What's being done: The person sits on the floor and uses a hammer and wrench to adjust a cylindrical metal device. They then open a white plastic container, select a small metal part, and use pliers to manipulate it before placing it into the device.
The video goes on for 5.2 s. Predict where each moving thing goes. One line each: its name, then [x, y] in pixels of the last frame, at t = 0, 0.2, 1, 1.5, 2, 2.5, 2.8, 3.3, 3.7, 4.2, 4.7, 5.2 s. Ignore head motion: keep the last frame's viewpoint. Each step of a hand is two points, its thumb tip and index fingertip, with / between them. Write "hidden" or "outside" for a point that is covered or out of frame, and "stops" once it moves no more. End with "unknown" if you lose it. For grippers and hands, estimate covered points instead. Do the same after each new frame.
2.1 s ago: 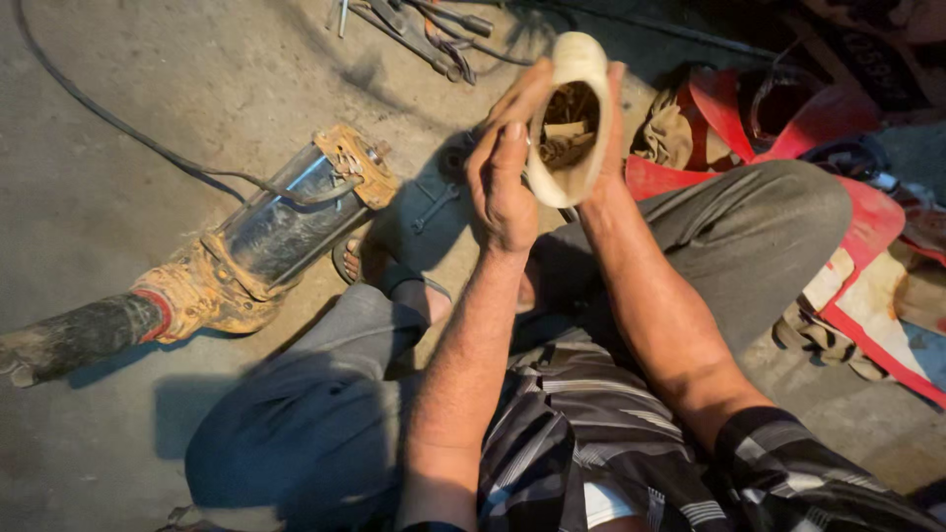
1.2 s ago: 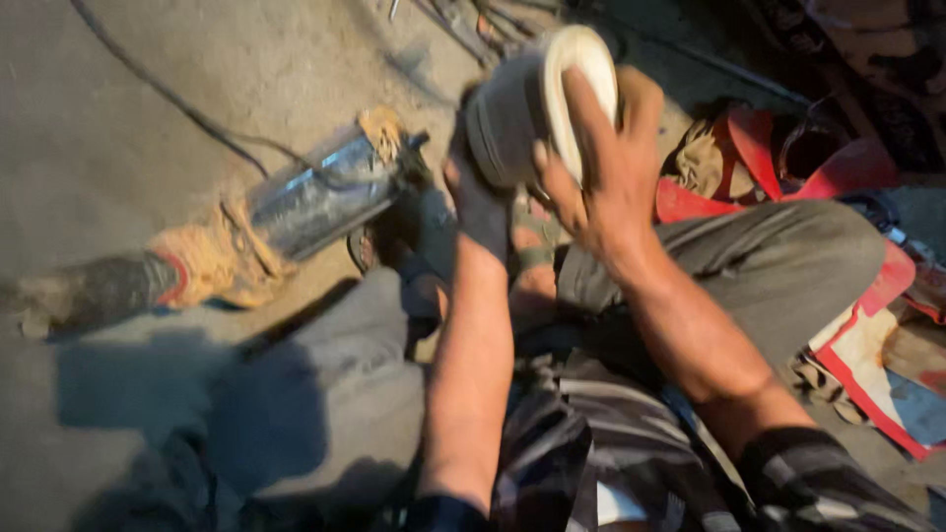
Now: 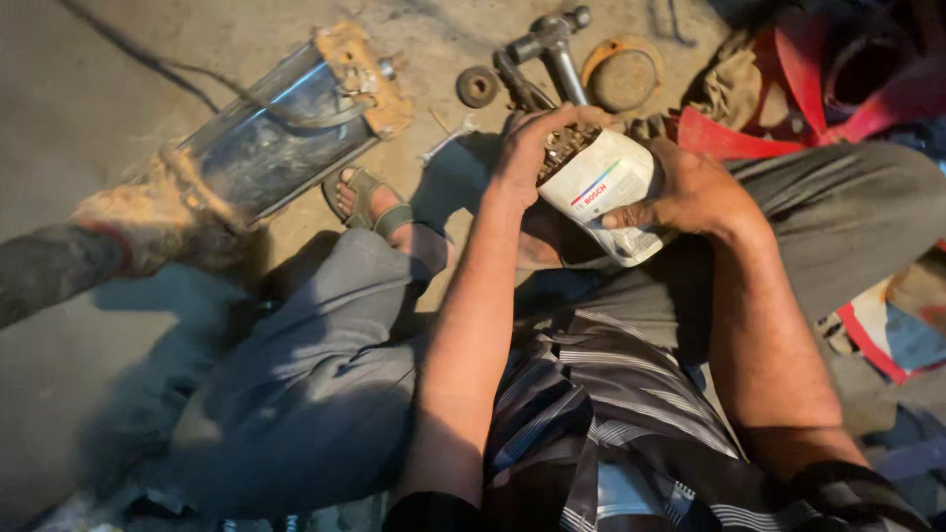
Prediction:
white plastic container: [603, 189] [607, 188] [614, 187] [614, 192] [618, 192] [619, 196] [621, 197] [624, 205] [631, 210] [633, 202] stops
pile of rusty nuts and bolts: [566, 146] [578, 146] [583, 154] [588, 158] [589, 159] [587, 158] [584, 158] [583, 158] [588, 163] [590, 163] stops
left hand: [556, 102]/[583, 109] [565, 94]/[600, 108] [564, 96]/[605, 107] [569, 99]/[610, 108] [569, 99]/[606, 103] [568, 101]/[607, 103] [565, 100]/[606, 102] [572, 101]/[610, 100] stops
right hand: [607, 213]/[632, 145] [610, 222]/[629, 126] [598, 219]/[632, 132] [617, 211]/[640, 138] [659, 163]/[651, 136] [653, 161]/[627, 147] [637, 153]/[630, 129] [619, 164]/[618, 127] [618, 159]/[620, 118] [633, 147]/[624, 128] [665, 137]/[649, 133] [692, 118]/[693, 102]

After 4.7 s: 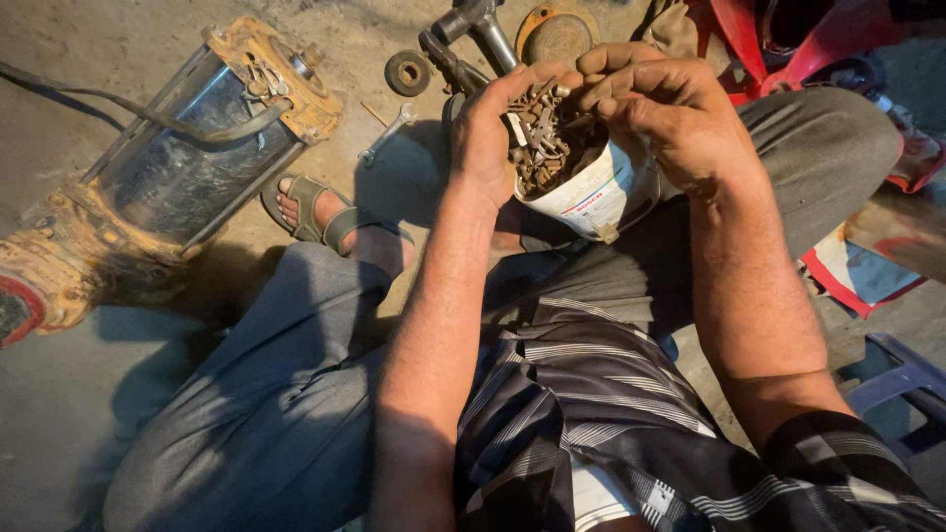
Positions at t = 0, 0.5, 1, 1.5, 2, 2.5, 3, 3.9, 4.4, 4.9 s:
white plastic container: [588, 174] [589, 172] [586, 176] [564, 171] [576, 169] [581, 166] [573, 171] stops
pile of rusty nuts and bolts: [540, 136] [545, 135] [543, 134] [550, 126] [556, 132] [565, 131] [561, 123] stops
left hand: [513, 71]/[560, 64] [513, 71]/[557, 66] [513, 70]/[559, 61] [517, 70]/[554, 56] [518, 67]/[563, 57] [533, 65]/[581, 52] [528, 63]/[577, 55] [514, 60]/[572, 64] [516, 65]/[571, 56] [517, 69]/[575, 59]
right hand: [614, 104]/[597, 100] [640, 79]/[640, 62] [617, 146]/[602, 130] [568, 232]/[557, 154] [577, 215]/[587, 130] [584, 227]/[592, 130] [573, 232]/[573, 149] [563, 228]/[580, 158] [561, 227]/[573, 136] [559, 224]/[563, 110]

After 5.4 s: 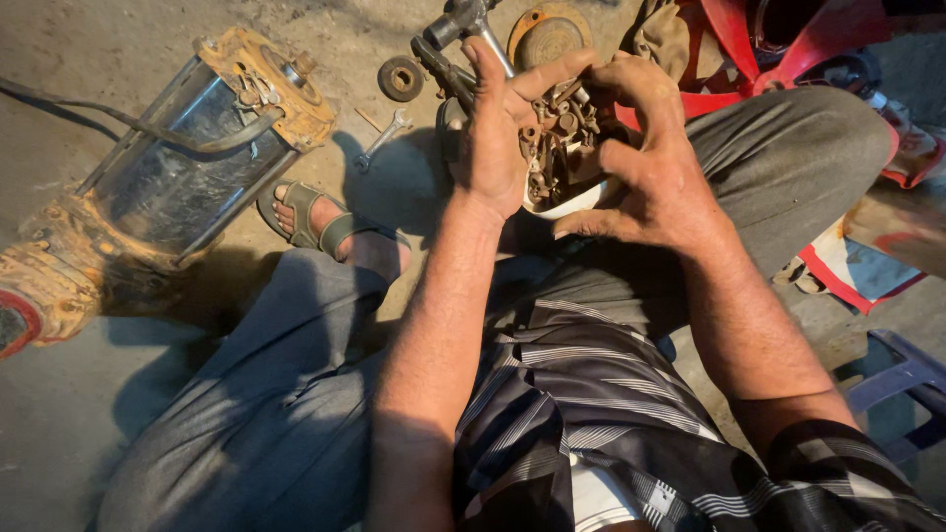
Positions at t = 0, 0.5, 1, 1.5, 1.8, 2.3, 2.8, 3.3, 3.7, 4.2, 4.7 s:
right hand: [553, 236]/[589, 157] [558, 239]/[591, 171] [555, 231]/[600, 91] [556, 234]/[580, 126] [553, 235]/[589, 133] [562, 231]/[569, 139] [578, 131]/[588, 97] [567, 140]/[583, 99] [570, 136]/[583, 114] [610, 133]/[626, 119] [607, 157]/[623, 146]

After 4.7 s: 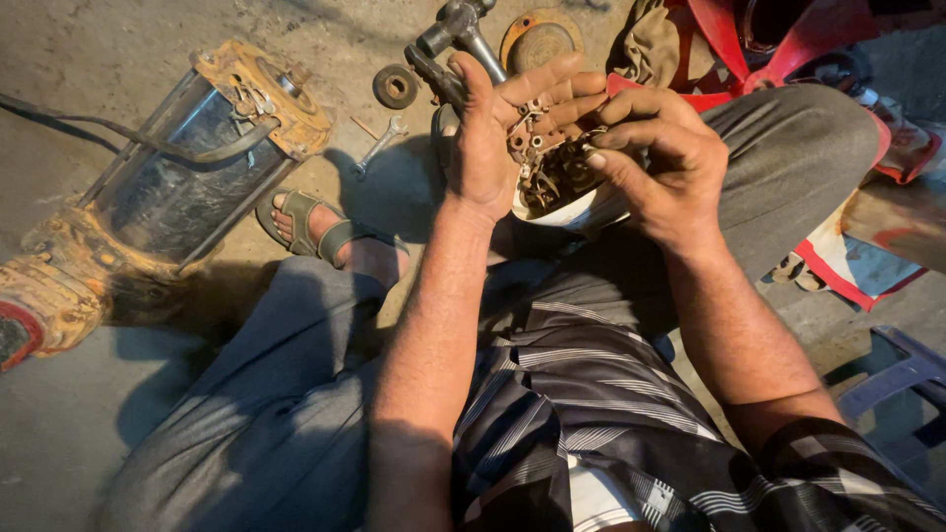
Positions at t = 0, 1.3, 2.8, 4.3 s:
white plastic container: [568, 180] [589, 178] [657, 8] [657, 8]
pile of rusty nuts and bolts: [531, 142] [568, 186] hidden [699, 58]
small metal pin: [588, 146] hidden [532, 46] [435, 37]
dark metal pliers: [435, 77] [435, 77] hidden [486, 60]
left hand: [455, 70]/[578, 60] [528, 168]/[641, 104] [519, 59]/[523, 40] [426, 61]/[421, 47]
right hand: [594, 158]/[610, 147] [645, 212]/[628, 188] [533, 56]/[542, 34] [519, 138]/[510, 134]

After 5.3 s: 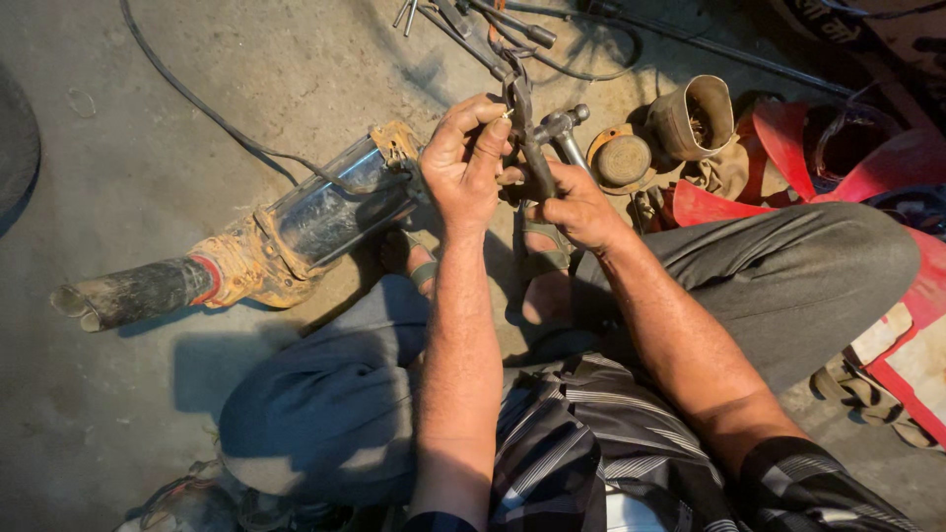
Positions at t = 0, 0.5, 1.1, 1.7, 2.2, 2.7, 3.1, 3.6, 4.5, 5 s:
small metal pin: [508, 114] [504, 115] [521, 121] [532, 121] [492, 127] [491, 136] [465, 128] [510, 120] [514, 126] [525, 120]
dark metal pliers: [528, 133] [525, 135] [539, 137] [549, 139] [573, 107] [537, 140] [546, 139] [542, 149] [532, 145] [546, 142]
left hand: [501, 123]/[495, 110] [497, 124]/[492, 110] [519, 128]/[512, 112] [532, 128]/[526, 115] [484, 139]/[480, 129] [493, 147]/[484, 139] [462, 135]/[455, 125] [499, 127]/[486, 99] [504, 130]/[484, 112] [519, 130]/[508, 113]
right hand: [537, 211]/[505, 174] [540, 208]/[512, 167] [512, 184]/[520, 152] [515, 168]/[528, 156] [541, 150]/[560, 138] [528, 190]/[518, 188] [534, 190]/[525, 178] [528, 203]/[509, 172] [521, 205]/[518, 179] [533, 197]/[524, 180]

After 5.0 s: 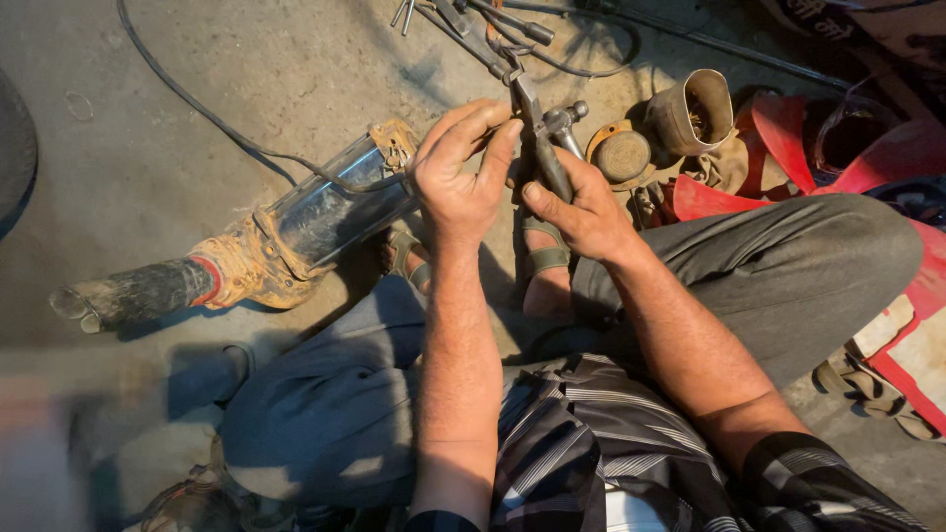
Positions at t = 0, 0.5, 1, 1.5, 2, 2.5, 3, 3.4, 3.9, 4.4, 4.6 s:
small metal pin: [519, 115] [517, 123] [517, 127] [519, 127] [518, 143] [513, 148] [538, 145] [490, 156] [438, 168] hidden hidden
dark metal pliers: [540, 137] [534, 144] [536, 146] [541, 148] [530, 165] [526, 168] [565, 151] [554, 142] [533, 148] [509, 155] [509, 155]
left hand: [513, 125]/[500, 108] [512, 130]/[499, 116] [509, 132]/[499, 118] [513, 135]/[504, 119] [515, 145]/[511, 139] [510, 153]/[506, 147] [523, 147]/[523, 137] [480, 97]/[480, 92] [420, 168]/[425, 166] [303, 141]/[301, 136] [287, 162]/[288, 159]
right hand: [528, 193]/[520, 176] [524, 199]/[518, 180] [521, 195]/[520, 165] [521, 193]/[544, 172] [504, 210]/[519, 182] [513, 199]/[532, 196] [549, 168]/[579, 155] [550, 161]/[576, 155] [474, 162]/[472, 144] [404, 145]/[416, 143] [400, 145]/[414, 158]

